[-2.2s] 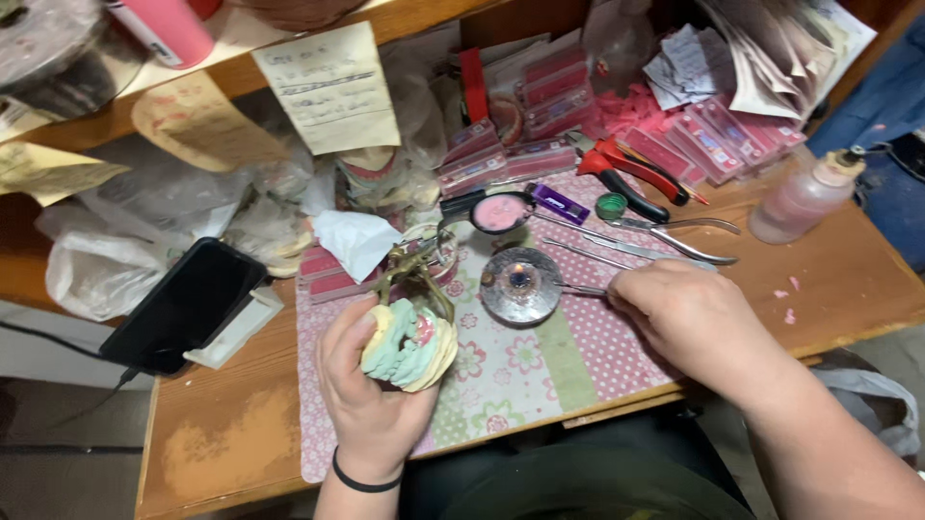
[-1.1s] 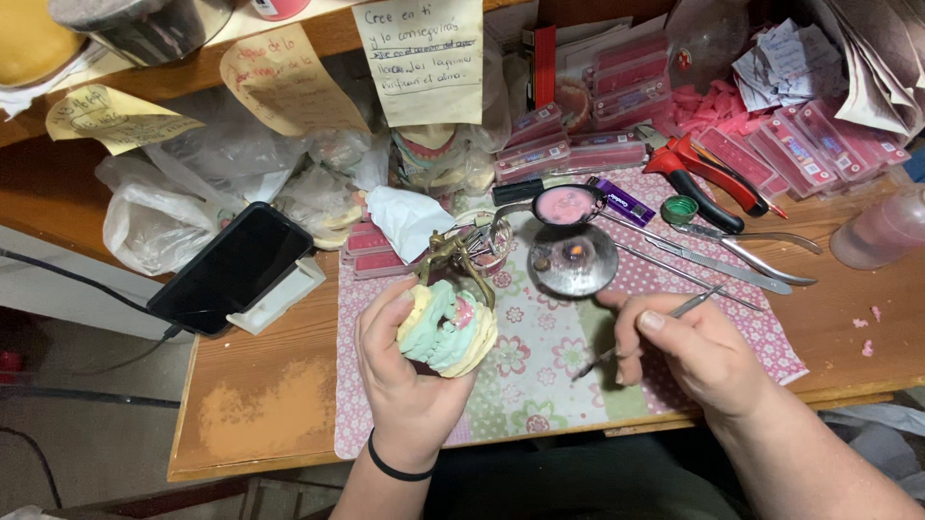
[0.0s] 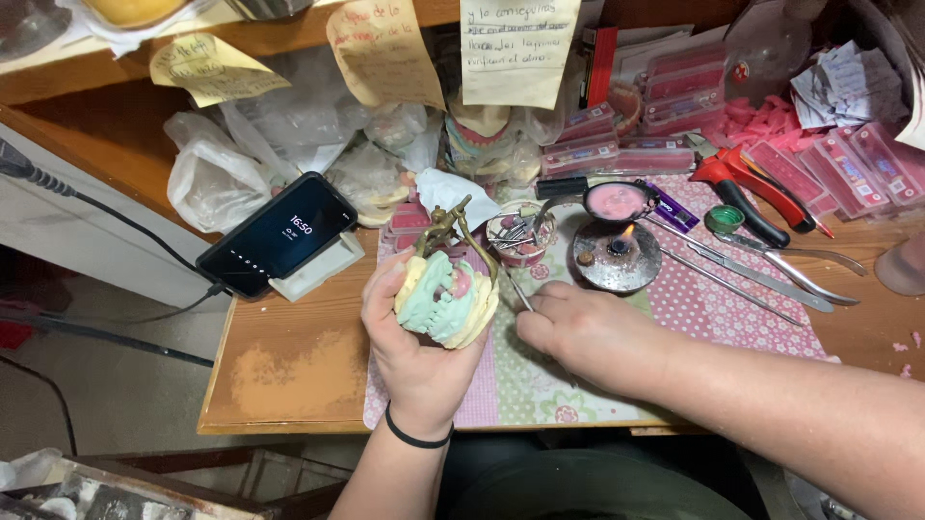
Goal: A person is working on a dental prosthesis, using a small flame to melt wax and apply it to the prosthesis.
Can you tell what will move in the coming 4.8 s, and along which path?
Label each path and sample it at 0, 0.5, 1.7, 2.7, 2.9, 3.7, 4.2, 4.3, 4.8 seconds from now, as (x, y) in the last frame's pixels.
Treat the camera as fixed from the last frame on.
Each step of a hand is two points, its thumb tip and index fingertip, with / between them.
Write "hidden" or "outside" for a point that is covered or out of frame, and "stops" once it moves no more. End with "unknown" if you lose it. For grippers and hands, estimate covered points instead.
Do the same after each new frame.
green upper dental cast on brass articulator arm: (423, 292) (444, 294) (481, 300) stops
lower denture cast on brass articulator frame: (473, 308) (488, 312) (522, 326) stops
thin metal wax spatula: (525, 300) (635, 305) (610, 296) (677, 276) (679, 275) (703, 289) stops
small pink wax piece: hidden hidden hidden hidden hidden hidden hidden (709, 119) (617, 197)
left hand: (486, 303)/(402, 273) (498, 310)/(424, 273) (532, 328)/(469, 279) (534, 334)/(479, 282) (530, 335)/(474, 283) (535, 330)/(474, 279) (530, 326)/(474, 277) stops
right hand: (538, 335)/(542, 333) (618, 270)/(607, 268) (647, 329)/(610, 317) (681, 289)/(680, 271) (685, 289)/(684, 271) (769, 131)/(767, 123) (771, 105)/(753, 102) (708, 129)/(700, 120) (622, 189)/(607, 178)

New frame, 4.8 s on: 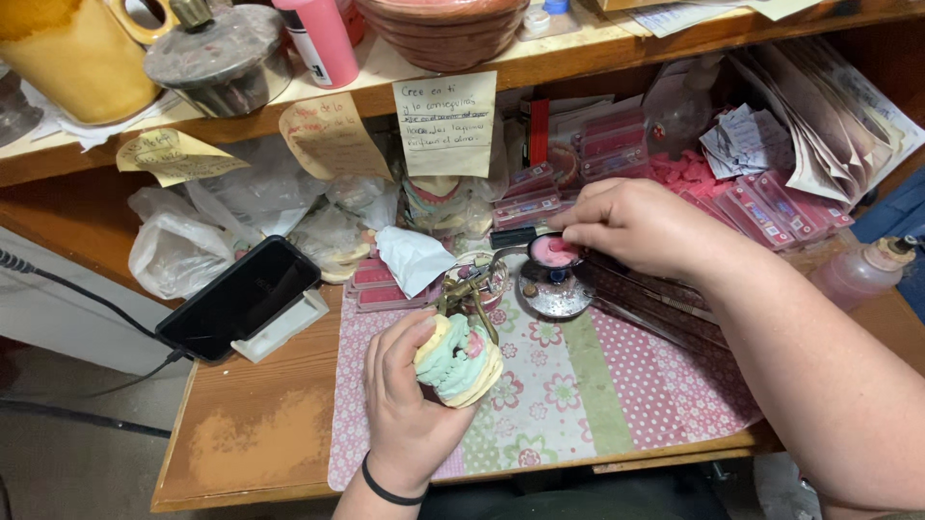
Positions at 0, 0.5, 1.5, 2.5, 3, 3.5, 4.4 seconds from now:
green upper dental cast on brass articulator arm: (442, 351) (444, 349) (433, 344) (354, 347) (340, 339) (373, 332) (452, 347)
lower denture cast on brass articulator frame: (478, 370) (481, 367) (473, 361) (407, 362) (392, 356) (416, 351) (488, 362)
left hand: (487, 366)/(429, 325) (489, 367)/(432, 325) (486, 361)/(418, 321) (433, 360)/(321, 332) (401, 354)/(321, 308) (416, 349)/(358, 300) (481, 363)/(436, 327)
right hand: (564, 235)/(551, 226) (611, 231)/(584, 215) (658, 238)/(665, 235) (464, 488)/(466, 355) outside outside/(296, 485) (642, 336)/(659, 331)

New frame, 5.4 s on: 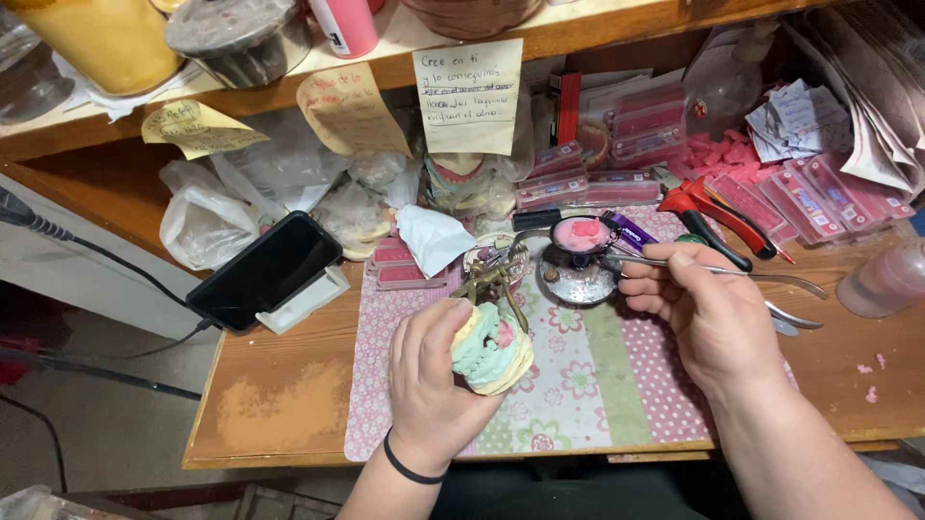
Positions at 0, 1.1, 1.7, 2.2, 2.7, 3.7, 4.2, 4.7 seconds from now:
thin metal wax spatula: (679, 266) (668, 267) (675, 260) (669, 262) (671, 264) (603, 339) (605, 340) (609, 356)
left hand: (526, 367)/(462, 308) (529, 373)/(472, 317) (528, 374)/(471, 317) (527, 374)/(472, 320) (522, 367)/(477, 324) (513, 350)/(477, 318) (517, 357)/(478, 319) (520, 361)/(476, 318)
right hand: (675, 254)/(649, 253) (675, 256)/(643, 254) (687, 252)/(659, 248) (690, 253)/(660, 250) (686, 256)/(661, 253) (629, 342)/(600, 336) (628, 344)/(595, 336) (632, 363)/(601, 348)

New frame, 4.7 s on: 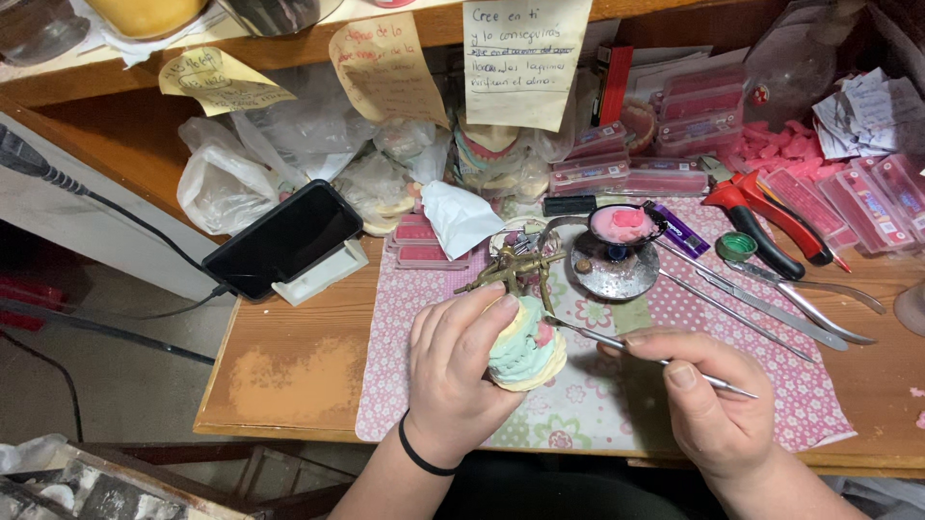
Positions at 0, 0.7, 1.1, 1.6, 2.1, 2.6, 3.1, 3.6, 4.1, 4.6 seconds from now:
thin metal wax spatula: (653, 358) (655, 376) (733, 267) (722, 312) (646, 349) (635, 361) (644, 353) (652, 362) (655, 360) (722, 317)
right hand: (674, 367)/(638, 348) (684, 393)/(638, 371) (752, 256)/(713, 254) (747, 306)/(709, 301) (682, 356)/(653, 343) (672, 365)/(636, 355) (676, 358)/(638, 343) (688, 375)/(650, 356) (685, 373)/(651, 358) (741, 318)/(707, 306)

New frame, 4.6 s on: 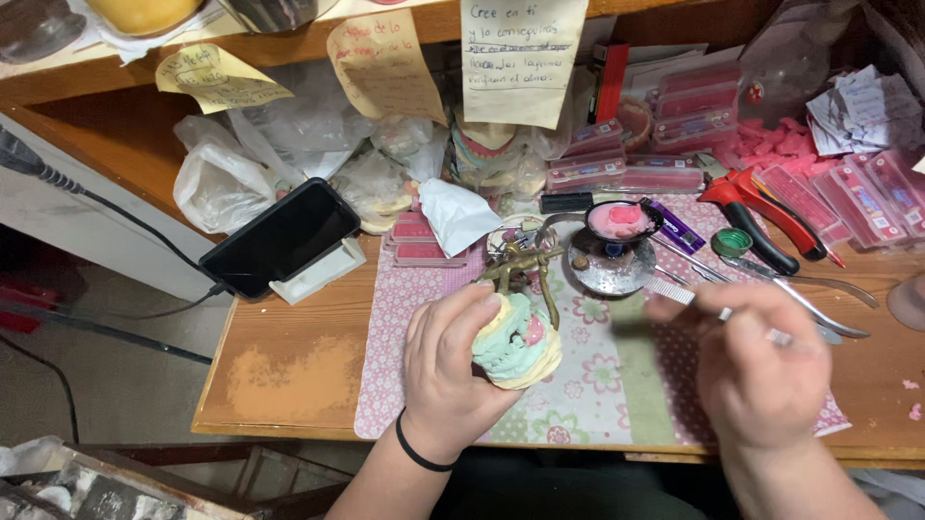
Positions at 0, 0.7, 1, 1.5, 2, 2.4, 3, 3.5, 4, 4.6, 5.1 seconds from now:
green upper dental cast on brass articulator arm: (500, 331) (501, 331) (500, 331) (501, 332) (502, 331) (497, 330) (526, 351) (504, 383) (436, 323) (350, 352) (340, 320)
lower denture cast on brass articulator frame: (539, 350) (535, 351) (537, 351) (538, 351) (539, 351) (534, 351) (560, 378) (546, 396) (527, 421) (569, 443) (543, 365)
round metal alcohol burner: (611, 263) (611, 263) (611, 263) (615, 267) (615, 290) stops
thin metal wax spatula: (718, 312) (798, 267) (743, 265) (711, 262) (746, 279) (701, 311) (732, 338) stops
left hand: (554, 368)/(491, 305) (550, 366)/(488, 304) (550, 366)/(488, 303) (552, 364)/(490, 305) (553, 366)/(490, 305) (550, 360)/(482, 306) (555, 384)/(514, 338) (507, 461)/(534, 319) (346, 315)/(472, 297) (249, 380)/(392, 321) (306, 297)/(316, 290)
right hand: (737, 313)/(704, 301) (824, 269)/(781, 257) (728, 269)/(714, 267) (677, 283)/(691, 269) (730, 338)/(707, 310) (734, 330)/(718, 317) (555, 444)/(559, 310) (531, 444)/(524, 342) (556, 423)/(539, 300) (595, 339)/(576, 380) (635, 313)/(616, 322)

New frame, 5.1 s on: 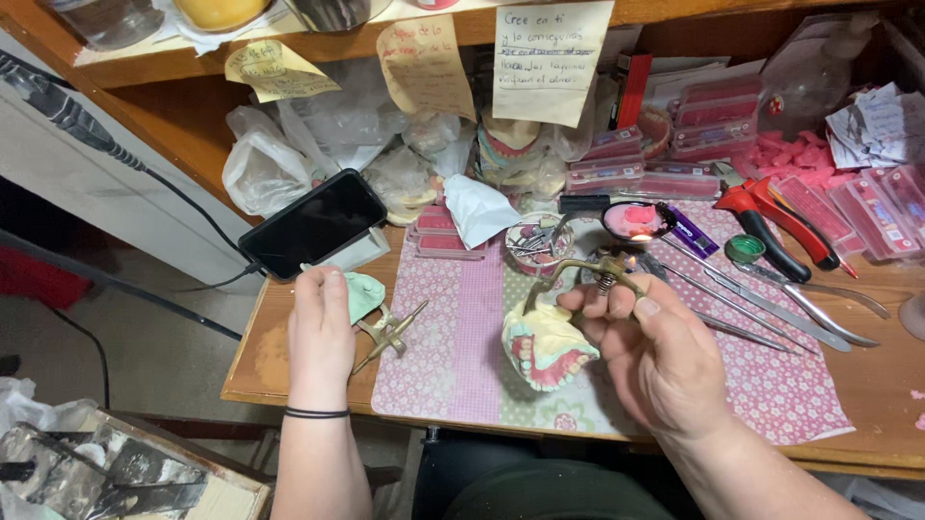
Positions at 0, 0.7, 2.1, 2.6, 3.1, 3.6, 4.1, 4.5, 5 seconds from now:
lower denture cast on brass articulator frame: (549, 348) (540, 356) (534, 304) (536, 305) (547, 319) stops
thin metal wax spatula: (740, 332) (740, 332) (740, 263) (730, 258) (686, 312) (684, 319) (683, 342) (680, 346) (686, 335)
left hand: (331, 276)/(340, 273) (555, 410)/(521, 294) (553, 343)/(497, 245) (552, 352)/(500, 248) (552, 359)/(521, 252) (562, 360)/(518, 251) stops
right hand: (639, 303)/(621, 311) (623, 299)/(582, 289) (752, 255)/(715, 243) (745, 255)/(711, 247) (707, 319)/(673, 306) (703, 328)/(671, 318) (696, 356)/(669, 347) (697, 362)/(663, 348) (705, 352)/(673, 341)

